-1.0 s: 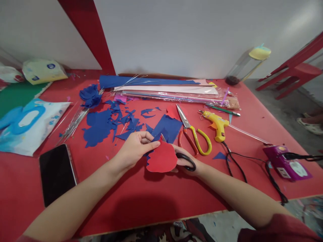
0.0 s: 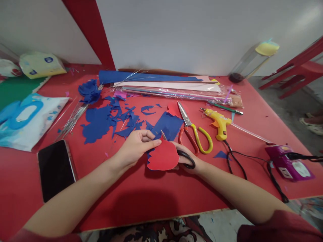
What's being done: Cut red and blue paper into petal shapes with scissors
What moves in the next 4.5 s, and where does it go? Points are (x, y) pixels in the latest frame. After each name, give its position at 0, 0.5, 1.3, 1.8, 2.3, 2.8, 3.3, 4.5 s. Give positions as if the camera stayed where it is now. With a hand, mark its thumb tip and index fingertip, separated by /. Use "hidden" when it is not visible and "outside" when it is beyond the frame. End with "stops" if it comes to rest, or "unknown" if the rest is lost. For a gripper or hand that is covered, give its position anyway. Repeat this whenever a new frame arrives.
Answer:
red petal template stacked with blue paper: (163, 156) (167, 157) (168, 154) stops
black-handled scissors: (182, 155) (186, 158) (184, 162) (184, 162) (183, 163) (182, 163) (183, 162) (185, 159)
right hand: (172, 158)/(171, 155) (176, 159)/(165, 154) (170, 161)/(164, 160) (170, 160)/(167, 167) (171, 157)/(168, 167) (170, 156)/(169, 165) (173, 157)/(170, 163) (175, 155)/(165, 154)

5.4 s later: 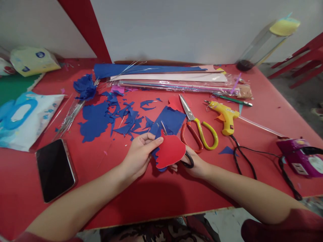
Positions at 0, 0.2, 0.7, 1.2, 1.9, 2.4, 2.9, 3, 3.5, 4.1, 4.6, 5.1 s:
red petal template stacked with blue paper: (169, 151) (169, 151) (169, 150) (168, 148) (156, 148) (150, 151) (152, 154) (152, 154) (152, 154) (151, 153) (150, 152) (149, 155)
black-handled scissors: (187, 157) (186, 157) (185, 158) (182, 158) (176, 142) (175, 147) (174, 147) (174, 147) (174, 147) (173, 147) (170, 147) (176, 145)
left hand: (168, 139)/(156, 143) (167, 138)/(155, 143) (167, 138)/(155, 143) (166, 138)/(154, 142) (159, 137)/(150, 135) (155, 137)/(152, 133) (156, 138)/(162, 134) (156, 139)/(161, 134) (156, 140)/(162, 135) (156, 138)/(162, 135) (155, 138)/(160, 133) (153, 140)/(158, 140)
right hand: (174, 153)/(171, 156) (175, 154)/(173, 157) (171, 153)/(168, 150) (171, 154)/(173, 150) (179, 145)/(176, 144) (177, 151)/(176, 148) (177, 152)/(176, 148) (178, 152)/(176, 148) (178, 152)/(176, 149) (177, 152)/(176, 149) (173, 152)/(176, 147) (180, 150)/(175, 145)

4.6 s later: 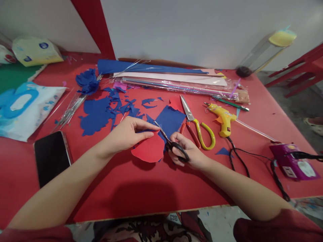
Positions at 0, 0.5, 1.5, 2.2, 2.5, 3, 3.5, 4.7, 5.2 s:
red petal template stacked with blue paper: (150, 148) (149, 150) (160, 149) (163, 153) (162, 151) (169, 140) (170, 139) (160, 145) (161, 141)
black-handled scissors: (170, 143) (175, 141) (179, 141) (179, 144) (180, 144) (188, 135) (190, 135) (182, 138) (184, 137)
left hand: (155, 134)/(161, 130) (154, 136)/(158, 136) (161, 136)/(165, 136) (165, 141)/(162, 136) (163, 139)/(161, 134) (172, 145)/(165, 135) (177, 144)/(167, 138) (156, 142)/(157, 132) (159, 136)/(152, 134)
right hand: (173, 148)/(175, 144) (179, 146)/(174, 143) (166, 153)/(179, 142) (165, 153)/(180, 144) (166, 152)/(180, 143) (174, 141)/(190, 139) (176, 138)/(191, 137) (167, 149)/(184, 141) (170, 145)/(186, 139)

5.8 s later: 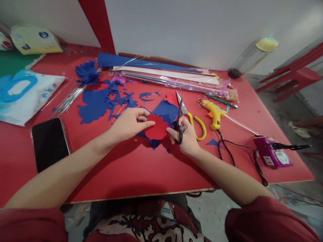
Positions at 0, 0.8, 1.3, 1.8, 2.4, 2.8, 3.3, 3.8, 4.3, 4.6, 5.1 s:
left hand: (155, 124)/(149, 123) (155, 126)/(151, 124) (156, 128)/(152, 127) (158, 133)/(154, 136) (158, 131)/(156, 133) (157, 130)/(155, 132) (158, 129)/(157, 130) (158, 130)/(156, 130) (158, 129)/(156, 130) (156, 125)/(154, 126) (158, 131)/(157, 130)
right hand: (166, 128)/(179, 128) (166, 129)/(179, 128) (161, 136)/(176, 131) (162, 134)/(178, 130) (163, 133)/(178, 129) (162, 134)/(178, 130) (161, 136)/(177, 130) (161, 136)/(177, 130) stops

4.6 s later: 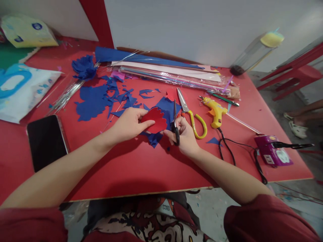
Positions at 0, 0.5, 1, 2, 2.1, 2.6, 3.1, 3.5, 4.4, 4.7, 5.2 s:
red petal template stacked with blue paper: (155, 121) (157, 127) (158, 128) (156, 124) (156, 124) (142, 108) (138, 104) (140, 106) stops
black-handled scissors: (175, 126) (176, 125) (176, 125) (174, 127) (174, 126) (169, 126) (162, 133) (161, 131) stops
left hand: (156, 123)/(154, 124) (158, 129)/(157, 128) (153, 129)/(160, 130) (158, 126)/(162, 124) (156, 125)/(161, 123) (146, 111)/(150, 107) (143, 107)/(147, 103) (144, 110)/(150, 107) stops
right hand: (162, 133)/(177, 128) (163, 132)/(178, 128) (163, 132)/(179, 128) (161, 133)/(177, 129) (161, 133)/(177, 129) (161, 133)/(172, 129) (169, 145)/(165, 136) (167, 139)/(165, 137) (167, 137)/(165, 136) stops

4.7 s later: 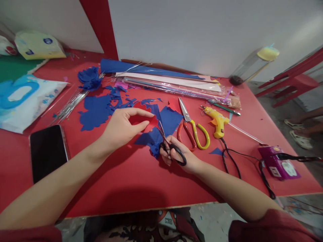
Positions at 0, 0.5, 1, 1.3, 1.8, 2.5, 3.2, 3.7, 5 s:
left hand: (149, 121)/(153, 117) (149, 122)/(154, 117) (149, 121)/(153, 116) (150, 121)/(154, 117) (149, 121)/(153, 117) (146, 122)/(151, 117) (145, 124)/(151, 120) (147, 127)/(153, 124) (148, 127)/(154, 123)

